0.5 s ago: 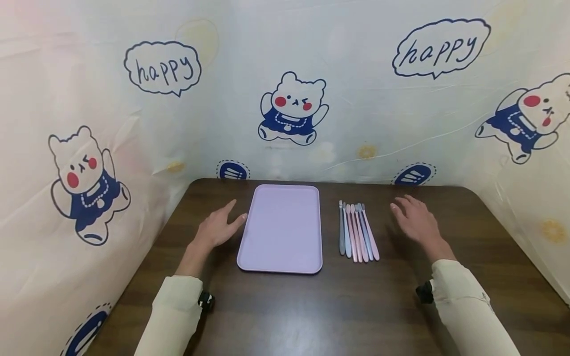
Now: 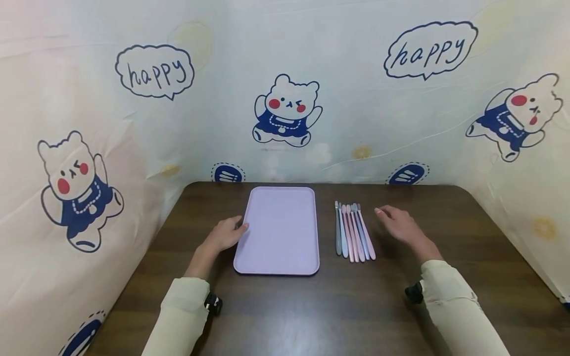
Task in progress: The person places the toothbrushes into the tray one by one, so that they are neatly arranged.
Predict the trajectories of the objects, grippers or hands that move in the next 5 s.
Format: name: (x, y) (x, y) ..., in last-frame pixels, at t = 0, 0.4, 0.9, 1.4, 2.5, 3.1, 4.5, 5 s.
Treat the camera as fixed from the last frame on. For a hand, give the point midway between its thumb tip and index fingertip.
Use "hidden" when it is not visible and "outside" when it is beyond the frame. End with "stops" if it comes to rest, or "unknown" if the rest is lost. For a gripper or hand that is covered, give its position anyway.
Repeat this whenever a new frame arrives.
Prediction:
pink toothbrush: (367, 232) (367, 232) (367, 232) (366, 232) (366, 232) (365, 231) (351, 223) (342, 222)
right hand: (368, 211) (361, 228) (359, 235) (359, 234) (359, 234) (358, 234) (343, 224) (335, 222)

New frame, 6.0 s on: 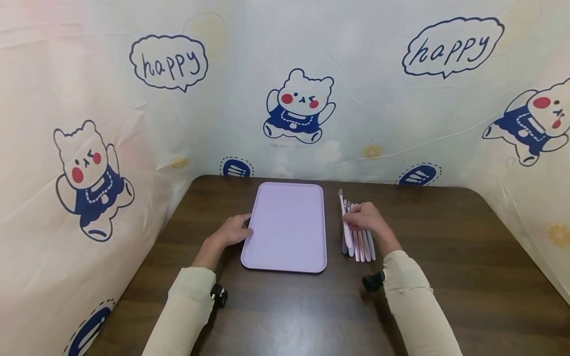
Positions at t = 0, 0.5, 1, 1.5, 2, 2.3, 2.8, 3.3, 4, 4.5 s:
pink toothbrush: (345, 219) (342, 217) (336, 217) (331, 220) (326, 221) (326, 221) (323, 222) (322, 222) (317, 224) (316, 226)
right hand: (337, 219) (335, 217) (328, 218) (322, 220) (318, 221) (317, 222) (314, 222) (313, 223) (309, 224) (309, 225)

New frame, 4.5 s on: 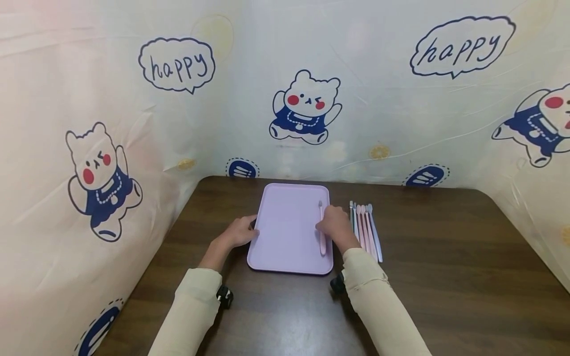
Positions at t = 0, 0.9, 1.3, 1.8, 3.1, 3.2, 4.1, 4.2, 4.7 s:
lavender-blue toothbrush: (375, 233) (375, 233) (375, 233) (375, 233) (375, 233) (375, 233) (392, 234) stops
right hand: (315, 226) (316, 227) (322, 225) (340, 222) (369, 228) (369, 228) (369, 234) stops

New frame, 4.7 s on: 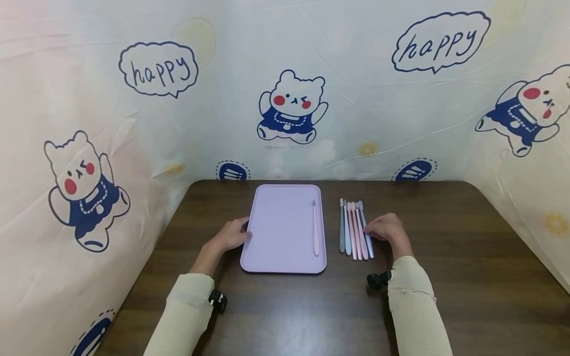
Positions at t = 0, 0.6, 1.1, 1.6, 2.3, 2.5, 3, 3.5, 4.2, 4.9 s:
lavender-blue toothbrush: (367, 230) (369, 228) (365, 224) (358, 221) (346, 221) (343, 221) (336, 221) (330, 221) (323, 221) (319, 225)
right hand: (359, 232) (360, 229) (358, 223) (352, 220) (339, 220) (336, 220) (329, 219) (324, 219) (314, 220) (311, 224)

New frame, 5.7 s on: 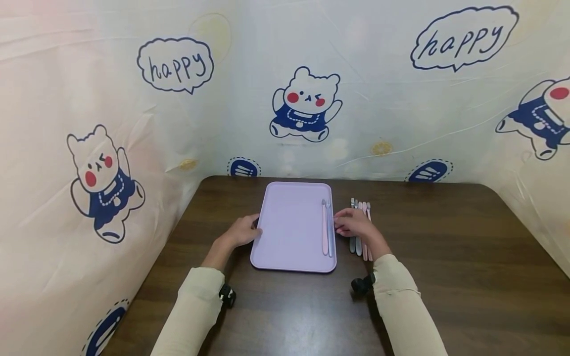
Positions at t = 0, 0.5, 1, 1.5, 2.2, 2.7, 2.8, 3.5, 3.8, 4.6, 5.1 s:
pink toothbrush: (370, 216) (370, 216) (370, 216) (370, 216) (372, 232) (372, 232) (372, 232) (373, 232) (374, 230) (370, 225) (364, 222)
right hand: (326, 220) (335, 217) (353, 214) (365, 219) (365, 227) (364, 229) (364, 229) (363, 230) (364, 227) (362, 221) (356, 218)

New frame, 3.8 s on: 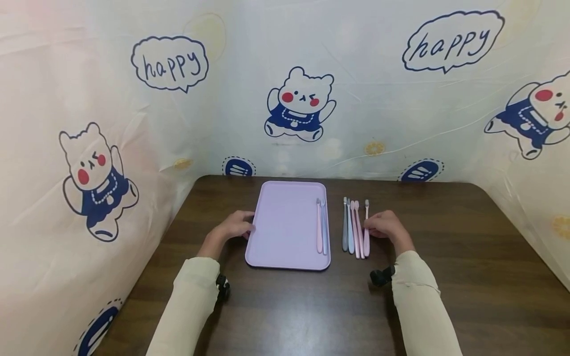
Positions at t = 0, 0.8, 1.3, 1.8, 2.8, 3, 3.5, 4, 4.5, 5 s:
pink toothbrush: (367, 228) (363, 223) (357, 220) (354, 220) (349, 219) (347, 219) (342, 220) (339, 221) (337, 221) (335, 221)
right hand: (357, 226) (355, 219) (350, 217) (346, 216) (340, 214) (340, 215) (335, 216) (332, 217) (329, 219) (327, 219)

